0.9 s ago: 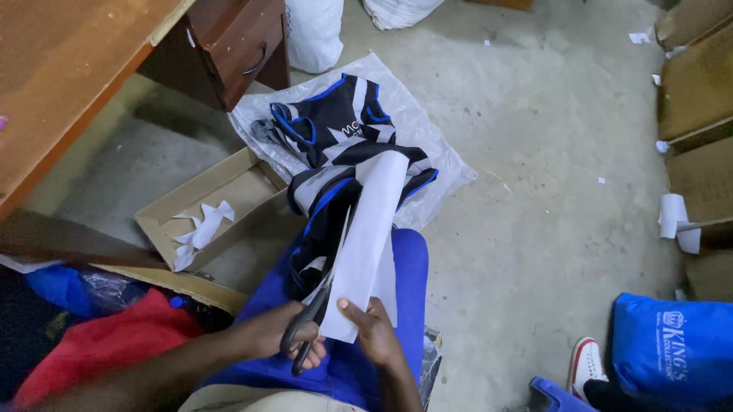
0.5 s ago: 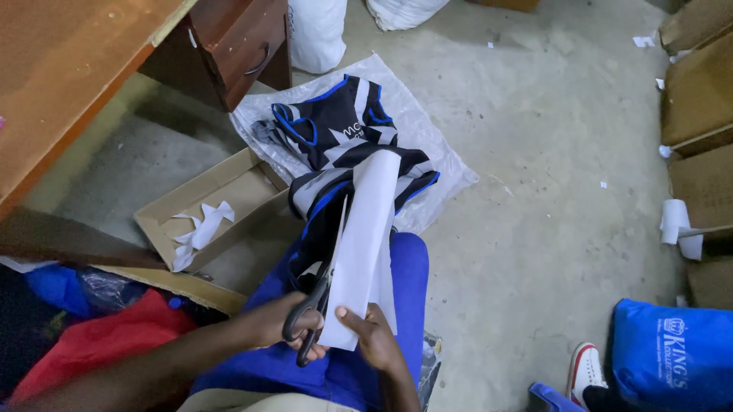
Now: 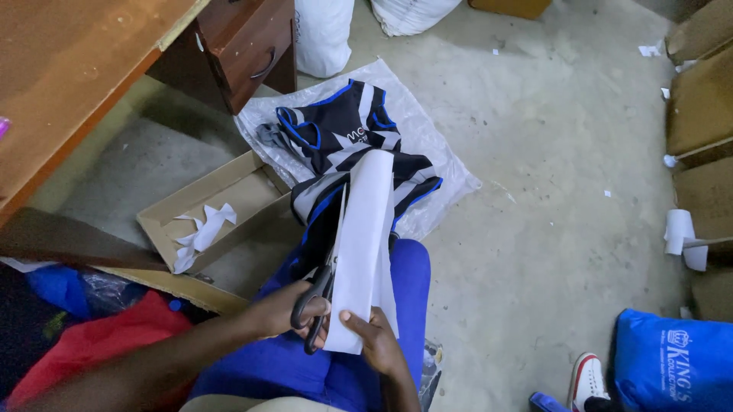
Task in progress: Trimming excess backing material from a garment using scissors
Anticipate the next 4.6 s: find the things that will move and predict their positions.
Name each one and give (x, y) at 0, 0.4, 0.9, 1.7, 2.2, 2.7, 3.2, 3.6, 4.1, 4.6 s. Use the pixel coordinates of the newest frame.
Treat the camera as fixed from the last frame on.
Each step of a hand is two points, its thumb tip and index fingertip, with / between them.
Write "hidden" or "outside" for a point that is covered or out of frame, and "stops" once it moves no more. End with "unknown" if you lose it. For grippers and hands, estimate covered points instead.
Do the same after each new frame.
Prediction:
black-handled scissors: (324, 280) (325, 259) (315, 224) (303, 213) (345, 255) (300, 234) (8, 11) outside (307, 157) (262, 204)
white backing sheet with red marks: (363, 250) (361, 252) (354, 256) (349, 261) (350, 261) (358, 266) (348, 256) (347, 259) (352, 267) (384, 269)
long white backing strip: hidden hidden hidden (322, 273) (315, 357) (329, 262) (83, 65) outside outside outside
left hand: (330, 303)/(334, 322) (333, 287)/(337, 303) (327, 245)/(339, 246) (327, 256)/(325, 239) (359, 297)/(332, 289) (315, 283)/(316, 264) (66, 75)/(60, 65) outside (325, 173)/(315, 175) (299, 266)/(294, 244)
right hand: (342, 312)/(331, 308) (343, 315)/(336, 307) (336, 319)/(322, 306) (334, 314)/(350, 335) (310, 320)/(322, 290) (373, 294)/(340, 271) (363, 296)/(346, 285) (358, 299)/(347, 287) (337, 338)/(314, 347) (468, 294)/(465, 298)

